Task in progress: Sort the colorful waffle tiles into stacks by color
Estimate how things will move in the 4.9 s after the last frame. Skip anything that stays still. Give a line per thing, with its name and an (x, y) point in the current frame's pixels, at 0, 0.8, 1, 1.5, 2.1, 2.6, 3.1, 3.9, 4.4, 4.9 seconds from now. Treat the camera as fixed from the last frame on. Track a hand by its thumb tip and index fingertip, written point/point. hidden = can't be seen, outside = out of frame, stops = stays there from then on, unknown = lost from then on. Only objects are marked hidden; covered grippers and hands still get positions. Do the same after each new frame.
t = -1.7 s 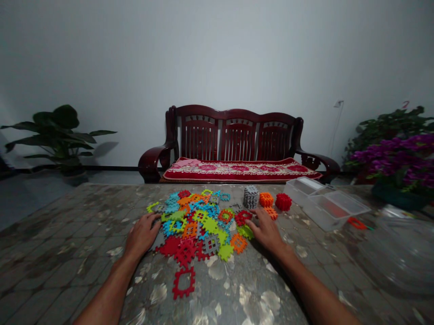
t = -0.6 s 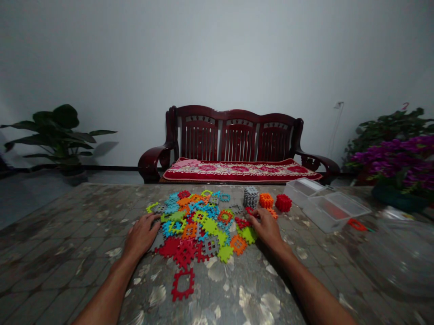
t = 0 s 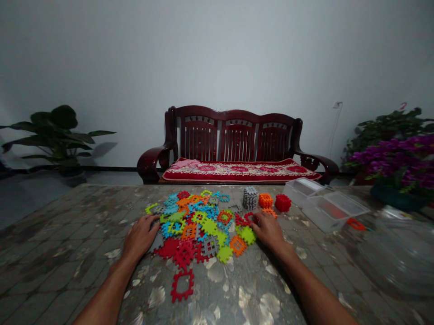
red waffle tile: (250, 218) (256, 217) (271, 209) (283, 196) stops
right hand: (252, 223)/(252, 221) (260, 221)/(258, 211) (270, 212)/(269, 203) (284, 198)/(289, 192) (281, 208)/(292, 195) (279, 208)/(287, 200) (287, 215)/(290, 206) (248, 220)/(244, 218) stops

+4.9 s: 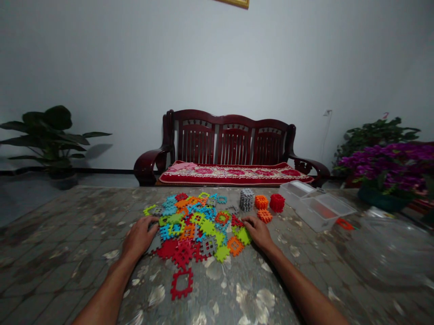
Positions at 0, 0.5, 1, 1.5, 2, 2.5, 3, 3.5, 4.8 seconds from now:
red waffle tile: hidden hidden (195, 219) (195, 219) (195, 219) (193, 219) (213, 211) (254, 223) (278, 197)
right hand: (244, 222)/(239, 221) (244, 222)/(239, 222) (244, 222)/(240, 222) (227, 219)/(221, 216) (207, 220)/(206, 222) (193, 222)/(194, 219) (217, 210)/(213, 210) (260, 233)/(256, 223) (278, 201)/(282, 194)

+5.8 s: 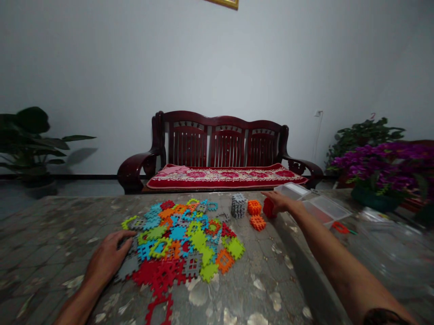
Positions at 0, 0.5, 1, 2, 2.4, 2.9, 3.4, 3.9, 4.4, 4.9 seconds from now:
red waffle tile: hidden hidden hidden hidden hidden hidden (185, 267) (185, 267) (185, 267) (198, 251)
left hand: (130, 237)/(135, 236) (131, 237)/(135, 236) (131, 237)/(136, 236) (126, 236)/(130, 231) (124, 236)/(130, 230) (163, 238)/(167, 241) (183, 288)/(190, 258) (179, 264)/(179, 257) (185, 269)/(184, 259) (197, 247)/(188, 249)
right hand: (275, 213)/(260, 193) (274, 214)/(261, 201) (274, 215)/(261, 206) (185, 247)/(181, 236) (185, 241)/(184, 239) (183, 270)/(183, 242) (207, 249)/(203, 231) (199, 256)/(198, 252) (194, 271)/(189, 249) (197, 259)/(195, 235)

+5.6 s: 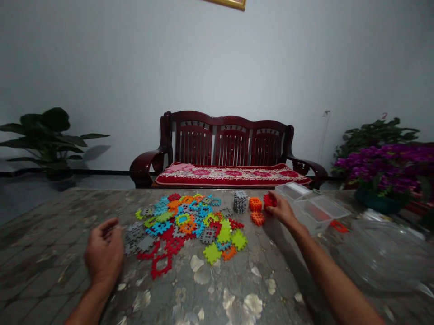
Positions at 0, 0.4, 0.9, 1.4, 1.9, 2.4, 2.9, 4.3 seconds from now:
left hand: (119, 226)/(116, 222) (117, 232)/(117, 228) (118, 231)/(120, 227) (119, 230)/(121, 228) (120, 230)/(122, 229) (122, 230)/(124, 230) (129, 232)/(132, 229) (129, 232)/(134, 229)
right hand: (268, 207)/(265, 192) (278, 205)/(269, 190) (266, 205)/(278, 192) (268, 204)/(278, 192) (265, 208)/(280, 198) (269, 212)/(280, 203) (272, 224)/(271, 219) (223, 257)/(224, 258)

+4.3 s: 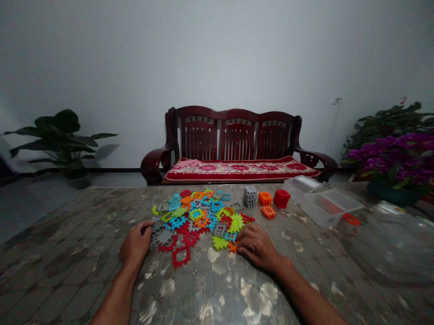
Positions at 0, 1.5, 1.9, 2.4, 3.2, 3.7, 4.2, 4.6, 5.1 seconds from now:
orange waffle tile: (233, 246) (232, 244) (230, 241) (229, 243) (267, 234) (271, 231) (273, 230) (276, 232) (280, 231)
left hand: (148, 226)/(152, 224) (148, 226)/(152, 225) (187, 233)/(192, 227) (213, 244)/(216, 245) (209, 252)/(212, 248) (175, 228)/(178, 227) (137, 225)/(137, 224) (143, 226)/(142, 224) (143, 227)/(143, 225)
right hand: (238, 249)/(238, 250) (230, 252)/(228, 237) (230, 243)/(230, 242) (228, 243)/(232, 244) (271, 223)/(271, 223) (275, 234)/(270, 230) (276, 235)/(276, 228) (281, 237)/(280, 225) (286, 236)/(284, 223)

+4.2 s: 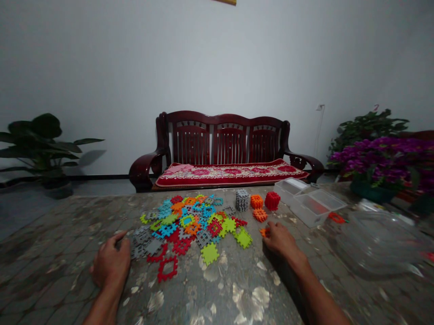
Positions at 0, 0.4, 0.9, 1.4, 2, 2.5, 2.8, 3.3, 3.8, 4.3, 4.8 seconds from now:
orange waffle tile: (264, 233) (268, 234) (272, 233) (258, 201) stops
left hand: (124, 235)/(123, 234) (130, 236)/(130, 234) (131, 237)/(131, 235) (130, 237)/(131, 236) (129, 237)/(132, 236) (131, 237)/(134, 235) stops
right hand: (268, 237)/(268, 230) (272, 239)/(272, 227) (277, 238)/(275, 225) (263, 202)/(264, 196) (260, 198)/(261, 195) (244, 214)/(239, 209) (228, 233)/(224, 220) (224, 225)/(220, 219) (223, 224)/(222, 218) (191, 233)/(197, 225) (193, 235)/(195, 220)

